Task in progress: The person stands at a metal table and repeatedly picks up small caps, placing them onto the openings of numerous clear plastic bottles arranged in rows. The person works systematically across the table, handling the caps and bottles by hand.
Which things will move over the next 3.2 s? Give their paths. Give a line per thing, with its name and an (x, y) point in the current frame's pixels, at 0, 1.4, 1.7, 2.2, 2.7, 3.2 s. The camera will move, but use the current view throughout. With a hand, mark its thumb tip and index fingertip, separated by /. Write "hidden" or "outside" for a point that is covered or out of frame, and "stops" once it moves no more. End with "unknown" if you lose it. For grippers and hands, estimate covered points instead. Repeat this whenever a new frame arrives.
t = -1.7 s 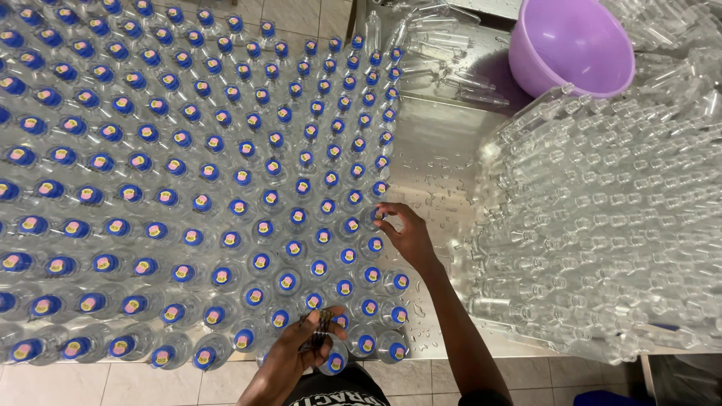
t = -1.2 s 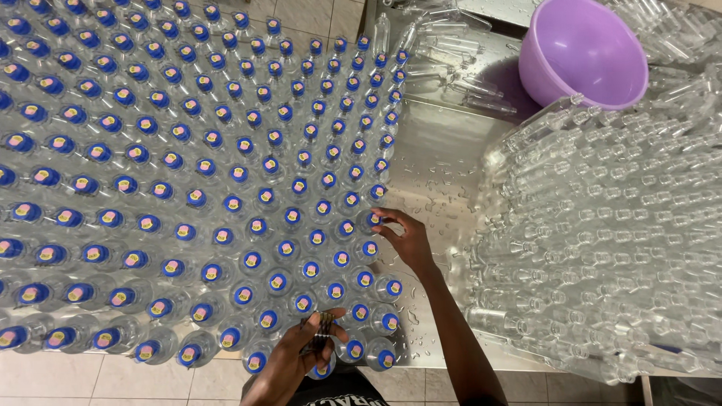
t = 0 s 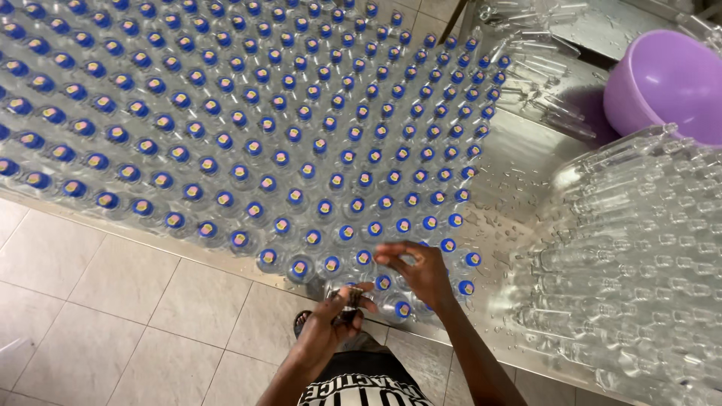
bunch of clear plastic cap seals: (351, 302) (296, 330) (319, 346) (313, 318) (345, 295) (332, 285)
clear plastic cap seal: hidden hidden (326, 325) (365, 235) hidden hidden
clear plastic cap seal: hidden hidden hidden hidden (350, 277) (371, 225)
left hand: (344, 288)/(372, 286) (290, 313)/(320, 314) (318, 329)/(340, 342) (306, 301)/(336, 301) (343, 278)/(360, 290) (323, 270)/(350, 267)
right hand: (378, 258)/(377, 250) (313, 298)/(314, 283) (321, 333)/(324, 319) (368, 238)/(368, 228) (358, 278)/(350, 270) (373, 225)/(367, 215)

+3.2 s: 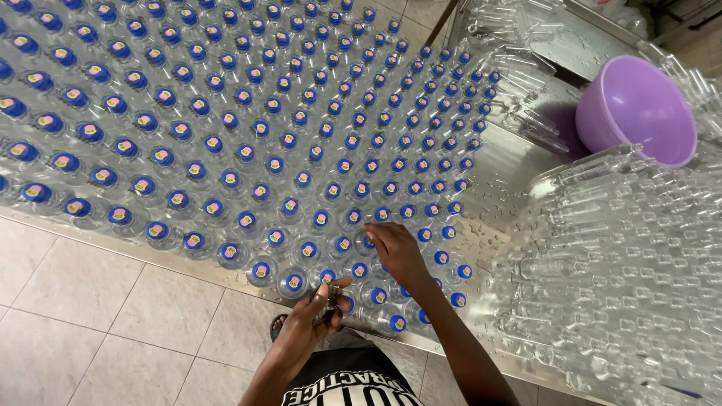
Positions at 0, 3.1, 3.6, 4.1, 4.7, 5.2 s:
bunch of clear plastic cap seals: (331, 302) (344, 348) (351, 351) (369, 340) (429, 319) (424, 308)
left hand: (323, 287)/(348, 282) (347, 329)/(369, 336) (355, 332)/(375, 341) (374, 322)/(397, 324) (435, 318)/(441, 330) (426, 300)/(438, 303)

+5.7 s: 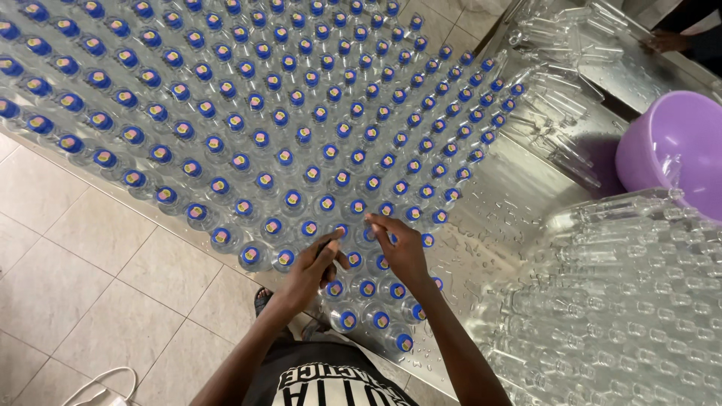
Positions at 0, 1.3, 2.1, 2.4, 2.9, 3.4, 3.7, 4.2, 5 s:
bunch of clear plastic cap seals: (331, 253) (315, 249) (339, 304) (336, 286) (326, 286) (338, 287) (352, 297) (361, 299) (371, 300)
clear plastic cap seal: (369, 224) (339, 228) hidden hidden hidden hidden hidden hidden hidden
clear plastic cap seal: hidden hidden (358, 292) (394, 245) (400, 235) stops
clear plastic cap seal: hidden hidden hidden hidden hidden hidden hidden (413, 259) (431, 235)
left hand: (333, 244)/(343, 234) (315, 233)/(328, 225) (348, 292)/(361, 310) (342, 268)/(365, 278) (326, 268)/(350, 273) (340, 269)/(362, 275) (362, 281)/(380, 299) (366, 284)/(385, 290) (377, 284)/(392, 288)
right hand: (375, 226)/(368, 215) (341, 243)/(337, 220) (354, 295)/(357, 281) (390, 250)/(391, 238) (397, 243)/(398, 234) (390, 245)/(396, 224) (363, 294)/(361, 276) (412, 264)/(412, 254) (421, 245)/(429, 223)

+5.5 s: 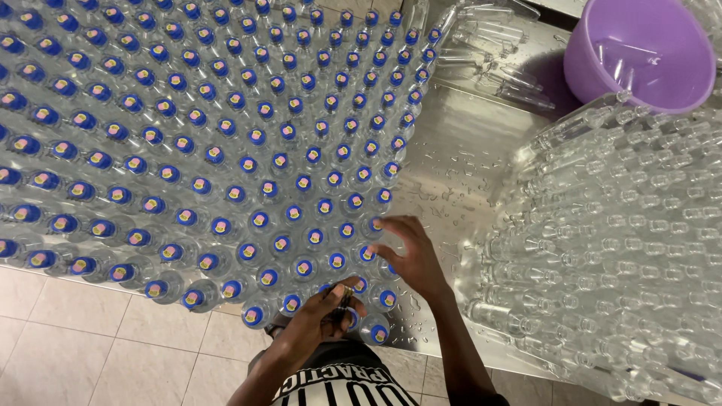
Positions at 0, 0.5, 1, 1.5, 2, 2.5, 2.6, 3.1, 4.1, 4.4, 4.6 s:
bunch of clear plastic cap seals: (342, 302) (350, 320) (270, 343) (178, 366) (170, 366) (148, 393) (155, 396) (191, 362) (197, 364) (199, 373) (218, 375)
clear plastic cap seal: hidden hidden (280, 318) (217, 291) (223, 290) hidden hidden hidden hidden hidden hidden
clear plastic cap seal: hidden hidden hidden hidden hidden hidden (155, 383) (235, 277) (246, 285) (235, 289) (235, 289)
left hand: (339, 285)/(359, 278) (357, 306)/(378, 318) (267, 326)/(289, 335) (164, 357)/(203, 325) (160, 357)/(200, 335) (146, 379)/(180, 387) (149, 387)/(187, 398) (180, 345)/(226, 325) (188, 348)/(230, 330) (192, 361)/(240, 341) (215, 366)/(256, 364)
right hand: (370, 251)/(372, 227) (358, 308)/(360, 300) (288, 315)/(283, 305) (224, 296)/(217, 283) (225, 303)/(216, 281) (157, 387)/(153, 365) (174, 387)/(169, 367) (240, 286)/(242, 265) (246, 296)/(250, 272) (218, 363)/(215, 342) (232, 366)/(236, 345)

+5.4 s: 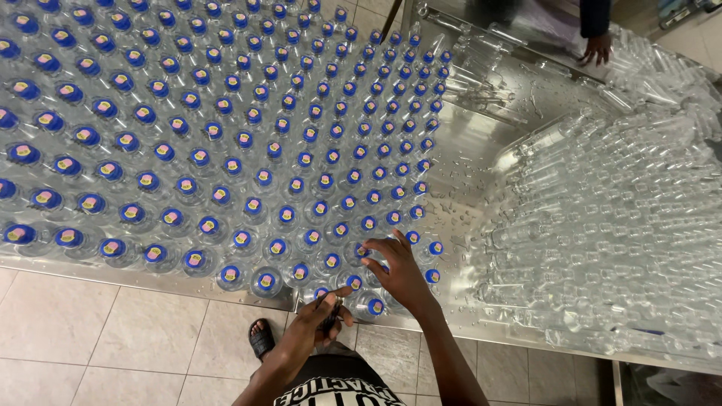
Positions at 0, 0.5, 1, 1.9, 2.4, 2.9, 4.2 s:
bunch of clear plastic cap seals: (332, 312) (339, 303) (367, 311) (365, 292) (386, 281) (415, 290) (393, 282)
clear plastic cap seal: hidden hidden (374, 296) (394, 242) (393, 242) (400, 241) hidden
clear plastic cap seal: hidden hidden hidden hidden hidden (420, 272) (415, 237)
left hand: (332, 294)/(352, 288) (339, 285)/(359, 282) (373, 294)/(389, 297) (368, 276)/(382, 269) (386, 262)/(396, 251) (420, 277)/(430, 272) (393, 266)/(401, 258)
right hand: (364, 260)/(364, 249) (359, 261)/(358, 245) (376, 303)/(372, 287) (394, 251)/(389, 241) (389, 252)/(384, 237) (420, 282)/(417, 267) (414, 247)/(409, 233)

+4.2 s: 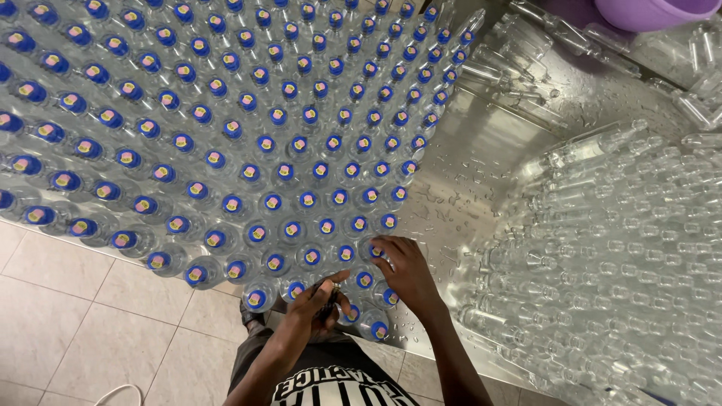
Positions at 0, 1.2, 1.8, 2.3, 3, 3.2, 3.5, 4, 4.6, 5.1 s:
bunch of clear plastic cap seals: (328, 300) (183, 376) (168, 367) (176, 372) (212, 384) (230, 363) (239, 334) (275, 334) (252, 345) (218, 365)
clear plastic cap seal: hidden (246, 327) (237, 307) (247, 303) (247, 303) (247, 303) hidden hidden hidden hidden
clear plastic cap seal: hidden hidden hidden hidden (232, 368) (256, 342) (286, 287) (289, 294) (289, 296) (278, 301)
left hand: (328, 284)/(349, 272) (173, 369)/(230, 336) (158, 355)/(209, 332) (167, 360)/(215, 331) (213, 383)/(254, 375) (233, 348)/(257, 366) (238, 322)/(267, 295) (276, 319)/(287, 285) (250, 330)/(275, 295) (212, 353)/(245, 316)
right hand: (372, 260)/(371, 244) (243, 335)/(253, 319) (231, 319)/(239, 308) (226, 332)/(244, 306) (237, 373)/(240, 357) (264, 342)/(263, 326) (288, 292)/(286, 274) (285, 306)/(291, 297) (284, 308)/(287, 288) (273, 321)/(286, 291)

